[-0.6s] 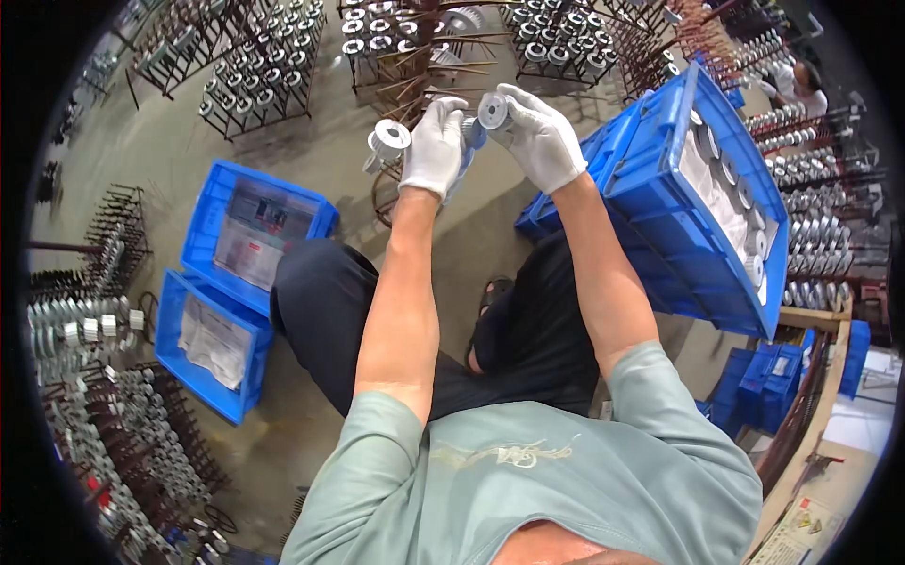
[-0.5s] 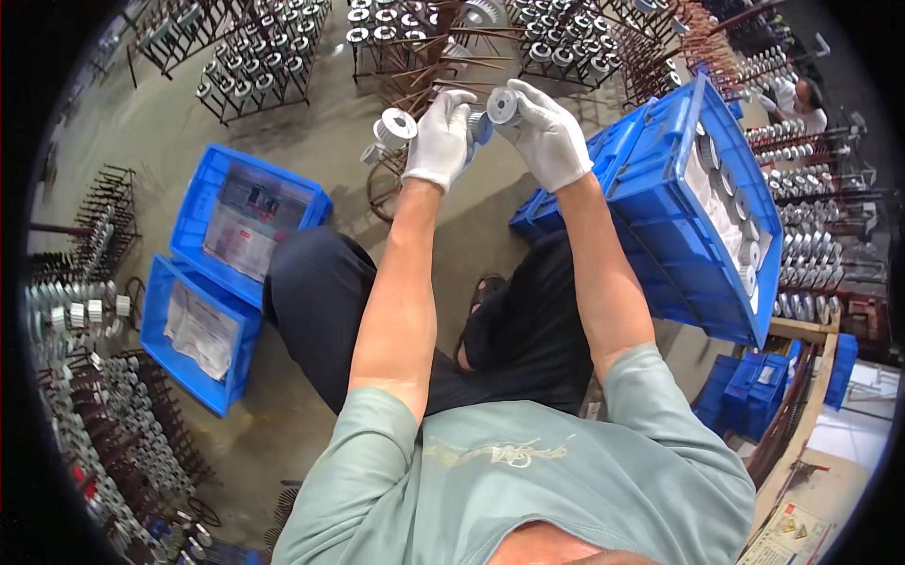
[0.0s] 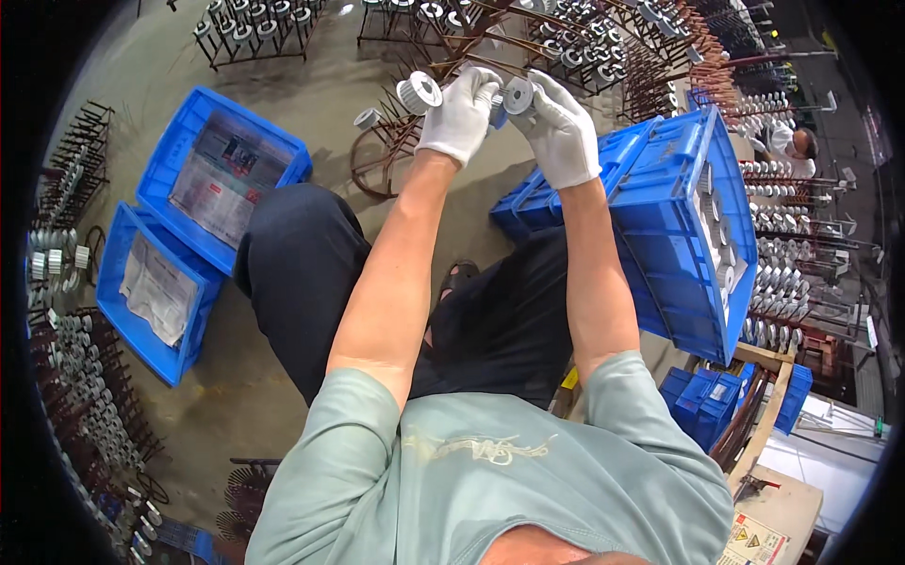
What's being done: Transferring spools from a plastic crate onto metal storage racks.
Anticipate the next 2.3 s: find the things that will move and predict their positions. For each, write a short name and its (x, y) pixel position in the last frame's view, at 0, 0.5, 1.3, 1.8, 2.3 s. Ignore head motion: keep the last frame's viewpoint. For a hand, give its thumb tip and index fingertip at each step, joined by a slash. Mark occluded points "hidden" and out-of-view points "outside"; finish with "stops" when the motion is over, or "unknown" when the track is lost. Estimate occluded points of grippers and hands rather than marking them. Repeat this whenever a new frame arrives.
silver toothed metal spool: (519, 96) (519, 99) (508, 98) (493, 105) (486, 98)
silver toothed metal spool: (495, 107) (496, 105) (477, 99) (460, 102) (455, 96)
left hand: (490, 86)/(494, 85) (494, 87)/(496, 87) (478, 91)/(487, 86) (465, 99)/(476, 85) (452, 110)/(458, 87)
right hand: (539, 94)/(531, 75) (538, 99)/(531, 77) (493, 111)/(512, 87) (479, 113)/(494, 83) (485, 125)/(522, 78)

